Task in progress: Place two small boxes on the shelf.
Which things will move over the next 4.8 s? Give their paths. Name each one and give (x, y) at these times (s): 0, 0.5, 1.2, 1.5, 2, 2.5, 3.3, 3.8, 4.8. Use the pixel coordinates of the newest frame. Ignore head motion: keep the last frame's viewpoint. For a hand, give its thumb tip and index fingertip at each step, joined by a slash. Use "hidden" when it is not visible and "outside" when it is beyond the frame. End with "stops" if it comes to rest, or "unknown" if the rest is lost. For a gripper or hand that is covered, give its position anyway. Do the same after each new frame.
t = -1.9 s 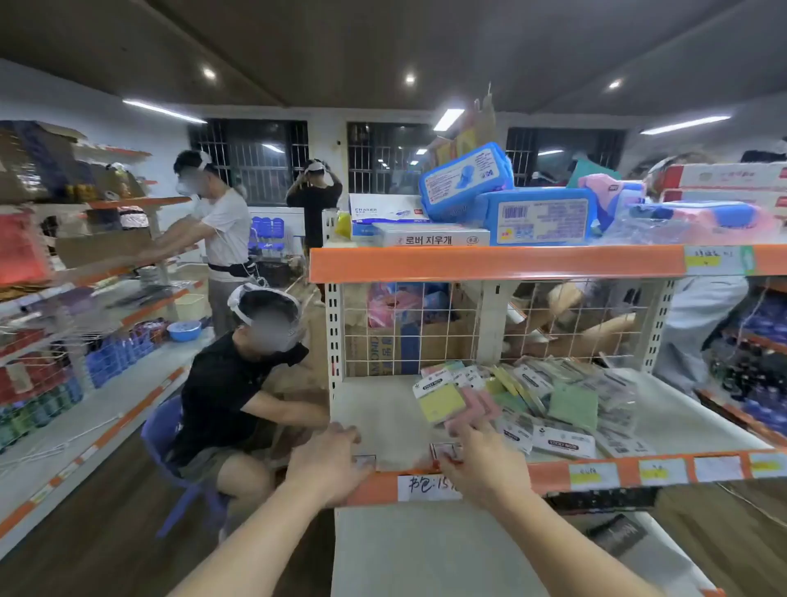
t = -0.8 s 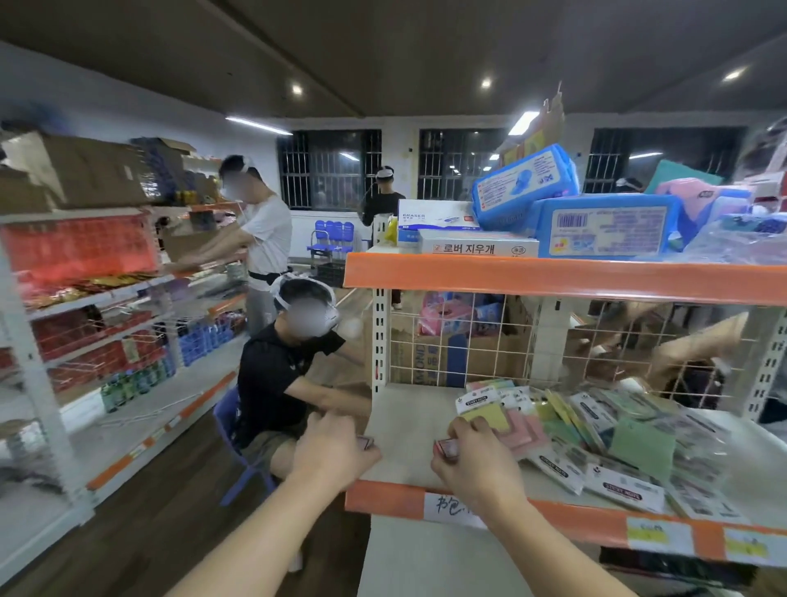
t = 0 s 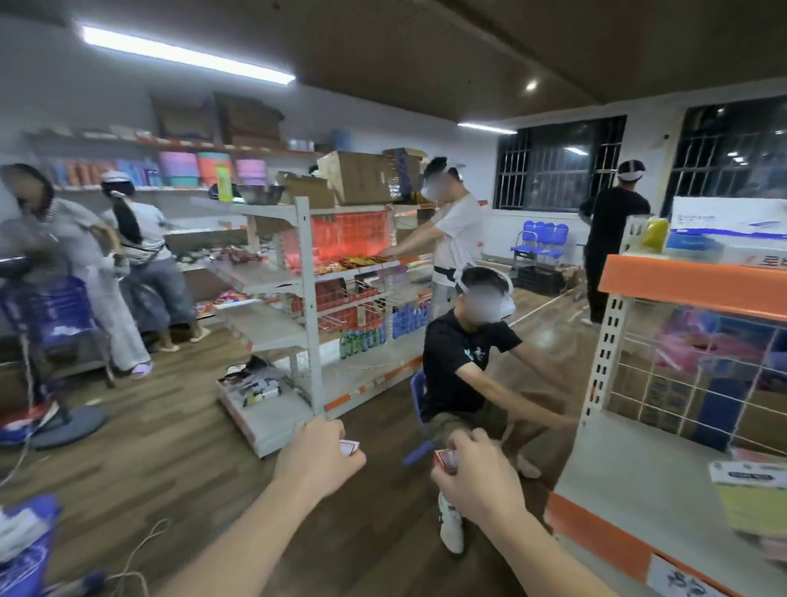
small red and white box: (347, 447) (257, 427) (235, 352) (237, 332) (225, 321) (203, 303) (178, 283) (145, 277) (227, 255)
small red and white box: (445, 459) (343, 420) (306, 346) (299, 321) (280, 310) (253, 294) (218, 277) (184, 273) hidden
left hand: (361, 445)/(347, 446) (265, 423)/(251, 428) (246, 348)/(228, 355) (246, 329)/(231, 335) (232, 317)/(219, 322) (208, 301)/(197, 307) (182, 283)/(175, 286) (150, 277)/(142, 279) (228, 255)/(225, 257)
right hand: (432, 457)/(443, 437) (333, 417)/(345, 406) (299, 346)/(306, 345) (291, 323)/(299, 320) (273, 314)/(281, 311) (248, 296)/(256, 296) (213, 281)/(219, 280) (180, 276)/(185, 276) (248, 258)/(252, 261)

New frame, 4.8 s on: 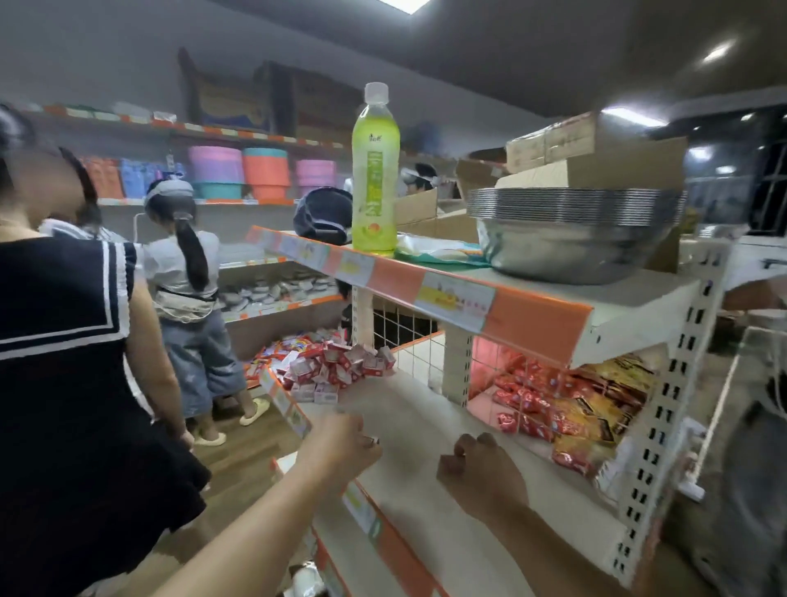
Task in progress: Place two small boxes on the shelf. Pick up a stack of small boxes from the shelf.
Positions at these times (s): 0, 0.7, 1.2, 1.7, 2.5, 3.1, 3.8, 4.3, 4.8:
small red and white box: (370, 439) (454, 416) (478, 430) (497, 442) (498, 432) (495, 432) (487, 429) stops
small red and white box: hidden hidden (541, 478) (565, 489) (582, 485) (585, 483) (589, 488) stops
left hand: (371, 440)/(357, 437) (450, 416)/(439, 414) (480, 432)/(471, 422) (505, 439)/(496, 419) (506, 433)/(494, 423) (503, 437)/(492, 424) (435, 437)/(443, 421) (331, 420)/(337, 407) (239, 408)/(242, 402)
right hand: (450, 458)/(455, 461) (508, 461)/(526, 458) (524, 464)/(541, 459) (544, 472)/(566, 477) (564, 473)/(576, 482) (564, 475)/(580, 479) (477, 459)/(495, 448) (382, 448)/(397, 437) (292, 425)/(312, 417)

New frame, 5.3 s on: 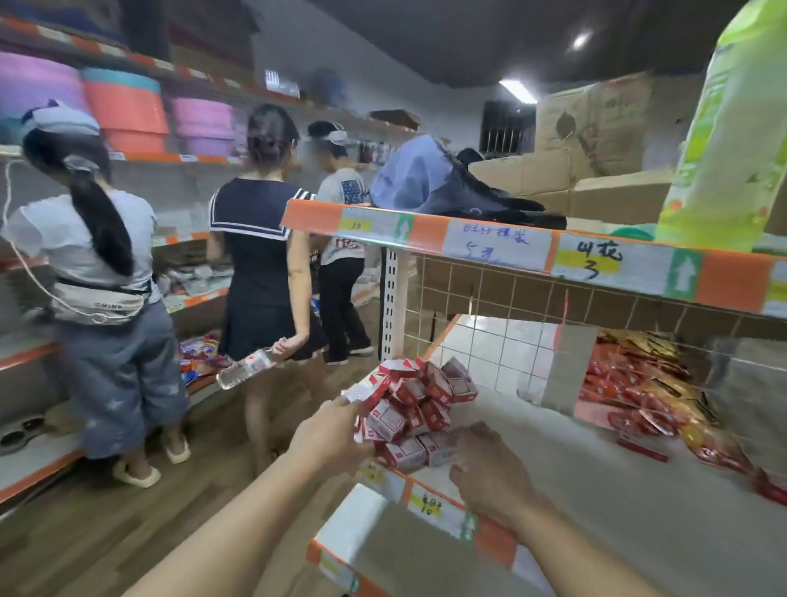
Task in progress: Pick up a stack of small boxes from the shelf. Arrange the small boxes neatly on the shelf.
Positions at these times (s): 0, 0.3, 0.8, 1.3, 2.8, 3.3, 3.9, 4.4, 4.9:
small red and white box: (385, 421) (385, 418) (384, 425) (412, 417) (736, 501) (719, 471) (743, 473) stops
small red and white box: (438, 447) (438, 448) (441, 450) (491, 447) outside outside outside stops
left hand: (376, 437)/(374, 409) (381, 425)/(393, 392) (383, 434)/(388, 406) (418, 428)/(417, 403) (758, 528)/(733, 493) (726, 480)/(710, 449) (748, 484)/(737, 459) (749, 487)/(739, 452) (748, 502)/(717, 488)
right hand: (456, 464)/(447, 440) (447, 455)/(431, 431) (438, 457)/(434, 429) (493, 453)/(489, 432) outside outside outside outside outside

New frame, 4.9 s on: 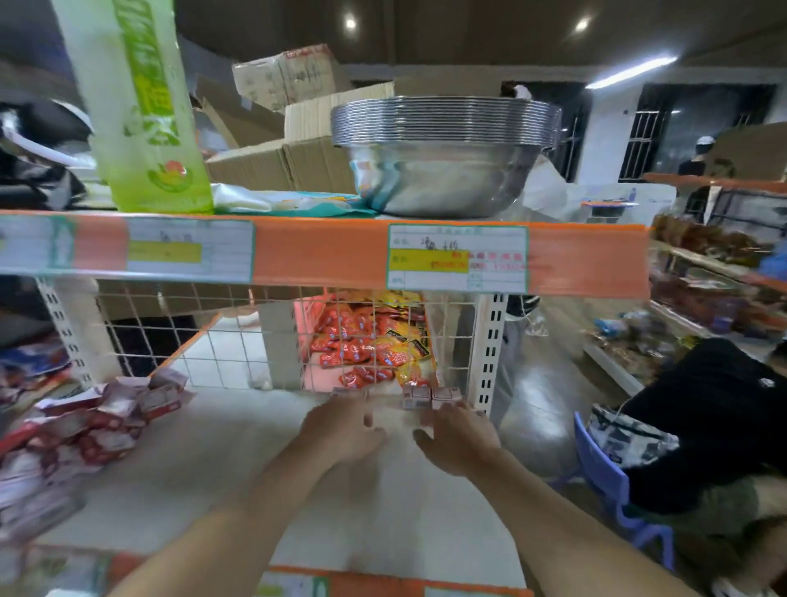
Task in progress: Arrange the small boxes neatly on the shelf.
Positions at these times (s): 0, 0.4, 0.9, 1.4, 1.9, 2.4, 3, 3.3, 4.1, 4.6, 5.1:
small red and white box: hidden hidden hidden hidden hidden (114, 403) (218, 444) (311, 449) (408, 424) (416, 410) (417, 409)
small red and white box: hidden hidden (156, 403) (156, 403) (148, 401) (166, 397) (294, 450) (395, 468) (449, 440) (446, 429) (447, 429)
left hand: (384, 427)/(372, 421) (214, 506)/(199, 497) outside (36, 453)/(33, 442) (125, 408)/(101, 383) (111, 416)/(105, 406) (203, 459)/(215, 439) (302, 469)/(307, 453) (415, 439)/(408, 413) (411, 415)/(411, 396) (415, 417)/(413, 392)
right hand: (414, 424)/(420, 416) (286, 482)/(292, 457) (103, 516)/(115, 484) (153, 455)/(154, 432) (163, 408)/(137, 378) (164, 406)/(161, 387) (290, 461)/(289, 443) (390, 481)/(391, 450) (442, 450)/(442, 423) (438, 439)/(440, 418) (440, 437)/(451, 410)

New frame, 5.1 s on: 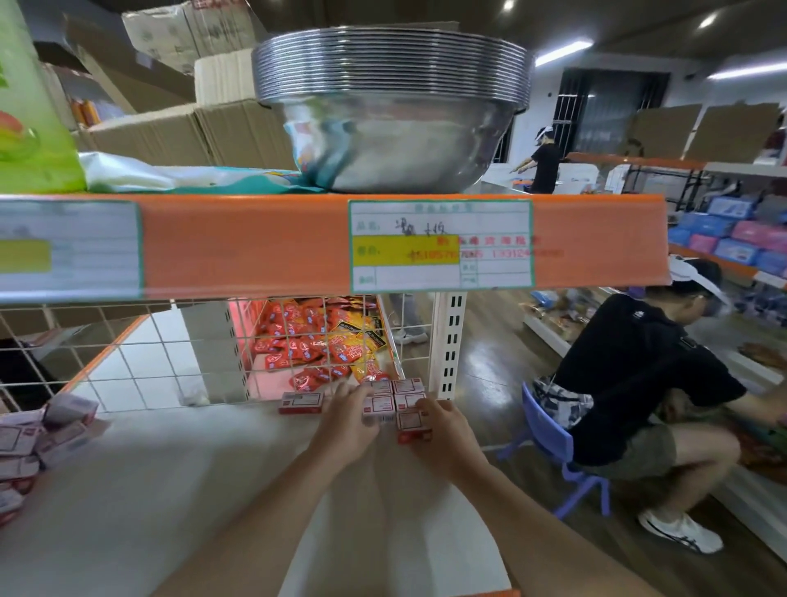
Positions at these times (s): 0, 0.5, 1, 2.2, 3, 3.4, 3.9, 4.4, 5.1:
small red and white box: hidden hidden hidden (2, 468) (358, 444) (377, 433) stops
small red and white box: hidden hidden hidden (108, 462) (426, 459) (416, 451) stops
left hand: (378, 417)/(374, 389) (307, 454)/(290, 445) outside (6, 488)/(20, 460) (360, 461)/(368, 429) (371, 442)/(374, 418) (379, 436)/(373, 417) (377, 436)/(371, 409) (167, 488)/(161, 472)
right hand: (407, 435)/(415, 404) (359, 431)/(360, 418) (105, 531)/(107, 498) (112, 476)/(105, 450) (420, 465)/(417, 439) (414, 462)/(418, 413) (406, 454)/(418, 416) (401, 456)/(420, 422) (249, 473)/(258, 451)

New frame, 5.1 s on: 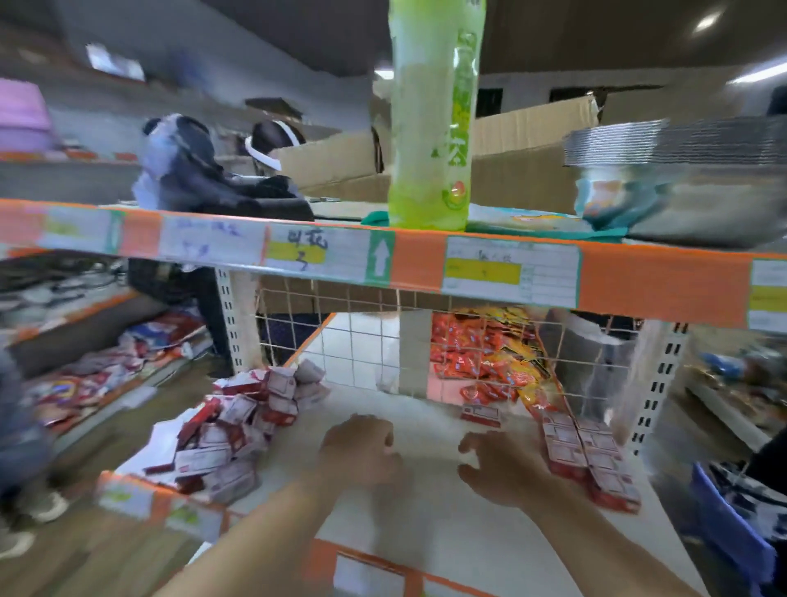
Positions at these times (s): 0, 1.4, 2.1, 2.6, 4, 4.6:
small red and white box: hidden (239, 432) (331, 426) (474, 449) (572, 475) (575, 477)
small red and white box: hidden (281, 407) (404, 417) (546, 455) (622, 513) (624, 514)
left hand: (398, 452)/(389, 439) (245, 433)/(244, 410) (334, 432)/(338, 422) (474, 463)/(474, 449) (579, 487)/(574, 467) (580, 494)/(580, 465)
right hand: (457, 461)/(458, 444) (269, 420)/(281, 394) (416, 423)/(406, 412) (560, 464)/(546, 457) (641, 520)/(629, 495) (616, 533)/(623, 489)

